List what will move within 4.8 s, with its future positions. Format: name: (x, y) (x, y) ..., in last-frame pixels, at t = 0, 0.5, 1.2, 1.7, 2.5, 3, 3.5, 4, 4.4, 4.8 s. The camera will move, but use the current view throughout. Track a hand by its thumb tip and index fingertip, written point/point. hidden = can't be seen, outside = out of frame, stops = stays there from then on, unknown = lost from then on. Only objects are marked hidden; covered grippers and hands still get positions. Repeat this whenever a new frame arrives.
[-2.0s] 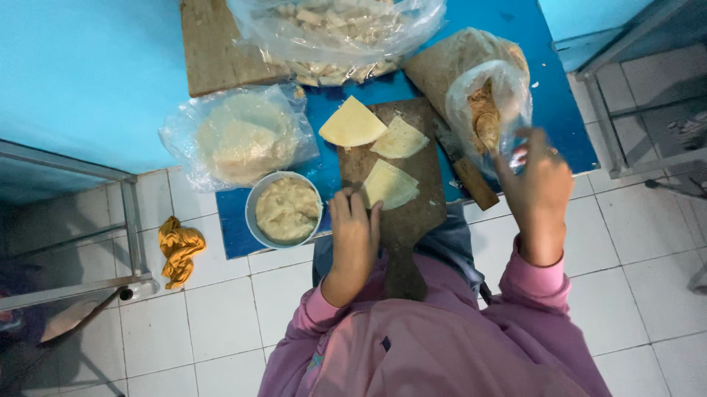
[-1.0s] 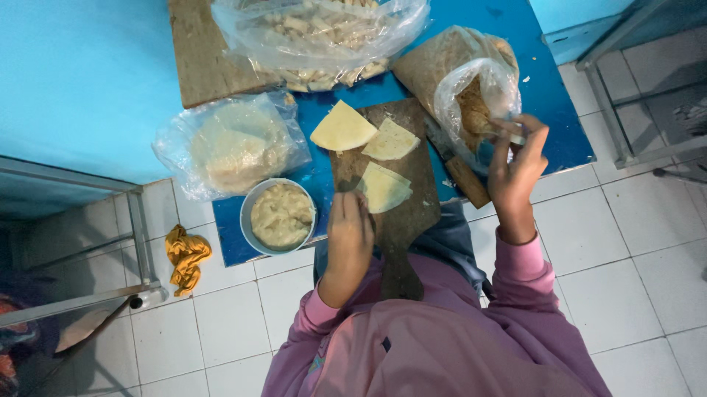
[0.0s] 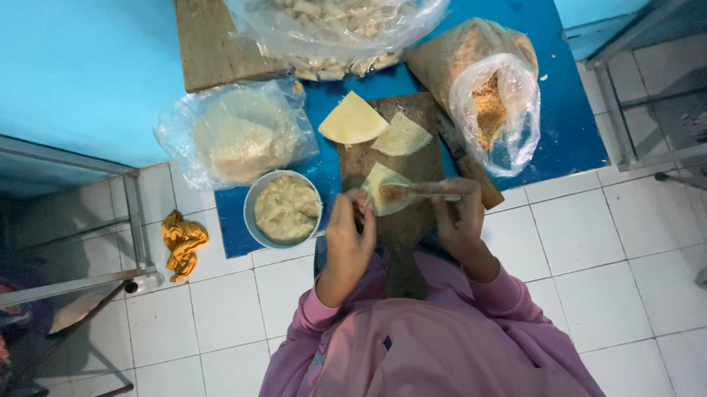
pale plastic spoon: (415, 193) (425, 187) (500, 141) stops
thin triangular pastry wrapper: (387, 187) (388, 187) (389, 186) (387, 183) (385, 180) (383, 180) (380, 181) (380, 178) (379, 177) (376, 173)
left hand: (367, 206)/(363, 198) (372, 204)/(367, 199) (377, 209)/(380, 195) (380, 213)/(383, 196) (383, 223)/(382, 200) (377, 212)/(382, 197) (375, 207)/(378, 201) (377, 209)/(379, 192) (374, 203)/(380, 189) (374, 192)/(375, 183)
right hand: (436, 194)/(446, 187) (450, 206)/(458, 201) (416, 205)/(424, 181) (403, 200)/(410, 177) (397, 208)/(382, 187) (395, 208)/(388, 182) (397, 202)/(388, 170) (391, 200)/(384, 175) (397, 194)/(384, 164) (390, 195)/(378, 171)

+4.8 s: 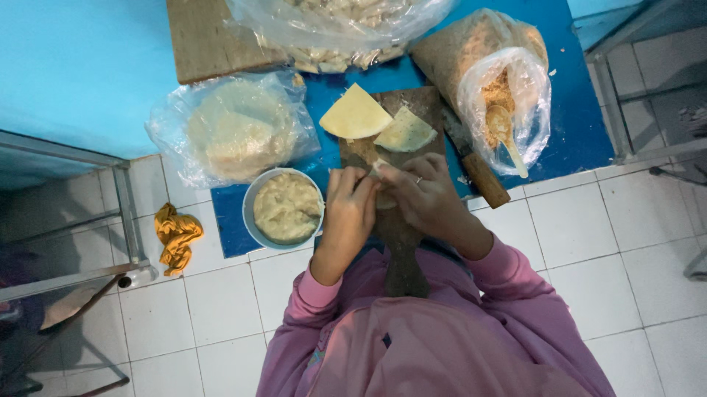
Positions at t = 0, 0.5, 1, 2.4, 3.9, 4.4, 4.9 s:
pale plastic spoon: (506, 138) (506, 138) (506, 138) (500, 128) (439, 166) (408, 185) (518, 131)
thin triangular pastry wrapper: (378, 169) (376, 170) (386, 181) hidden hidden hidden hidden
left hand: (375, 188)/(377, 180) (370, 178)/(370, 163) (395, 192)/(377, 156) (367, 186)/(365, 176) (370, 191)/(366, 181) (373, 190)/(367, 178) (375, 191)/(374, 184)
right hand: (391, 192)/(380, 168) (389, 181)/(376, 152) (403, 191)/(399, 144) (500, 142)/(522, 116) (475, 163)/(493, 142) (440, 191)/(446, 188) (539, 140)/(570, 131)

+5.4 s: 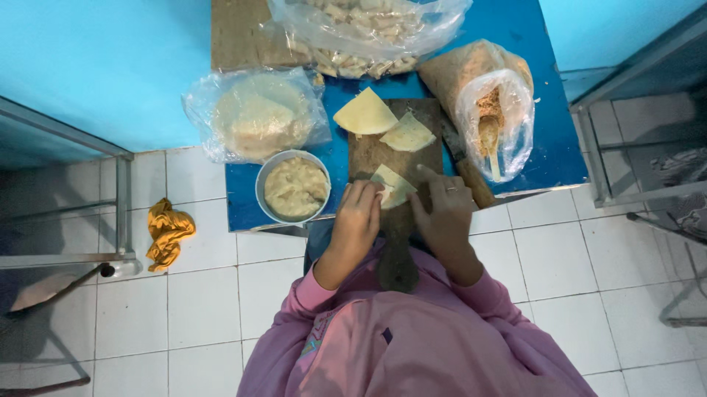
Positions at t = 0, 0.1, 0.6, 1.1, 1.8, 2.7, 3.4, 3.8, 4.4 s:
thin triangular pastry wrapper: (392, 186) (391, 186) (385, 180) (384, 178) (382, 177) (382, 174) (382, 172) (377, 169) (386, 169)
left hand: (378, 198)/(381, 189) (379, 198)/(382, 187) (379, 200)/(383, 189) (379, 201)/(382, 191) (375, 201)/(381, 192) (376, 195)/(379, 186) (373, 182)/(376, 178) (373, 176)/(373, 170) (399, 177)/(378, 139)
right hand: (412, 196)/(421, 170) (411, 191)/(418, 165) (397, 193)/(407, 167) (393, 209)/(398, 184) (394, 200)/(392, 179) (391, 193)/(390, 162) (388, 185)/(385, 152) (381, 171)/(381, 150) (399, 177)/(401, 132)

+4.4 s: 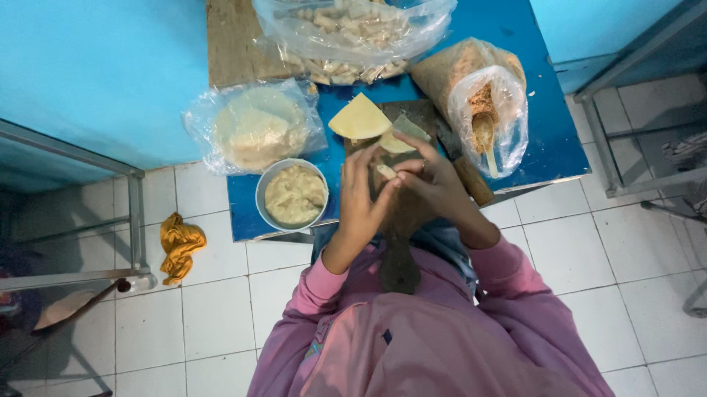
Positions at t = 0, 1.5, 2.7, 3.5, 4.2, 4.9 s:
pale plastic spoon: (486, 141) (495, 131) (508, 142) (403, 194) (491, 151) (490, 147)
thin triangular pastry wrapper: (405, 132) (415, 136) (388, 186) stops
left hand: (398, 179)/(374, 143) (403, 130)/(407, 117) (369, 197)/(364, 183) (369, 191)/(366, 177) (375, 192)/(377, 183) (380, 194)/(381, 186)
right hand: (399, 179)/(398, 134) (510, 145)/(529, 122) (537, 144)/(562, 129) (424, 211)/(408, 203) (492, 153)/(505, 131) (401, 189)/(411, 157)

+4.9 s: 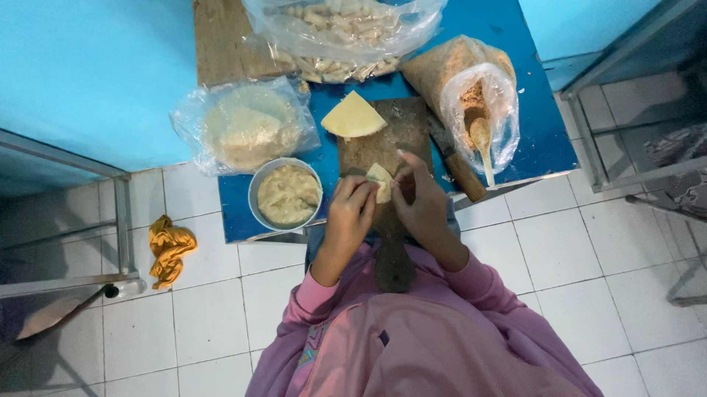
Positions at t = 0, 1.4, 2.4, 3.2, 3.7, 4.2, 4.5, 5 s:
thin triangular pastry wrapper: (380, 182) (378, 175) (378, 171) (371, 164) (403, 162) (348, 132) (317, 115) hidden
left hand: (373, 192)/(374, 185) (370, 190)/(372, 181) (368, 182)/(370, 176) (359, 166)/(358, 141) (373, 193)/(372, 174) (394, 198)/(390, 174) (398, 198)/(395, 178) (401, 198)/(395, 179)
right hand: (395, 187)/(404, 155) (385, 187)/(386, 157) (385, 182)/(380, 154) (384, 173)/(373, 144) (404, 167)/(377, 117) unknown

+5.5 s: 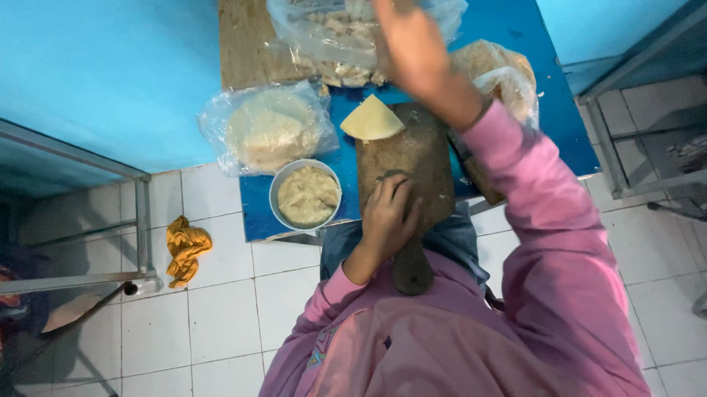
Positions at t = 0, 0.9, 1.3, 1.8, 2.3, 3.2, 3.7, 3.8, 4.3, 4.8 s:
small stack of triangular pastry wrappers: (371, 120) (387, 106) (383, 172) (382, 187) (380, 185) (382, 178) (382, 190) stops
thin triangular pastry wrapper: hidden hidden hidden (406, 171) (407, 130) (412, 140) stops
thin triangular pastry wrapper: hidden hidden hidden hidden hidden hidden (432, 145) (445, 114) (417, 148) (417, 154)
left hand: (418, 201)/(413, 182) (383, 180)/(377, 157) (383, 192)/(381, 177) (381, 193)/(377, 179) (373, 192)/(368, 174) (372, 197)/(381, 182) (376, 198)/(370, 184) (376, 199)/(371, 185) (376, 200)/(369, 181) (375, 197)/(376, 184)
right hand: (376, 34)/outside (406, 127)/(408, 75) (393, 200)/(406, 165) (423, 174)/(431, 141) (420, 145)/(422, 126) (393, 196)/(400, 170) (452, 137)/(466, 114) (448, 127)/(458, 110) (429, 164)/(425, 148) (424, 171)/(426, 158)

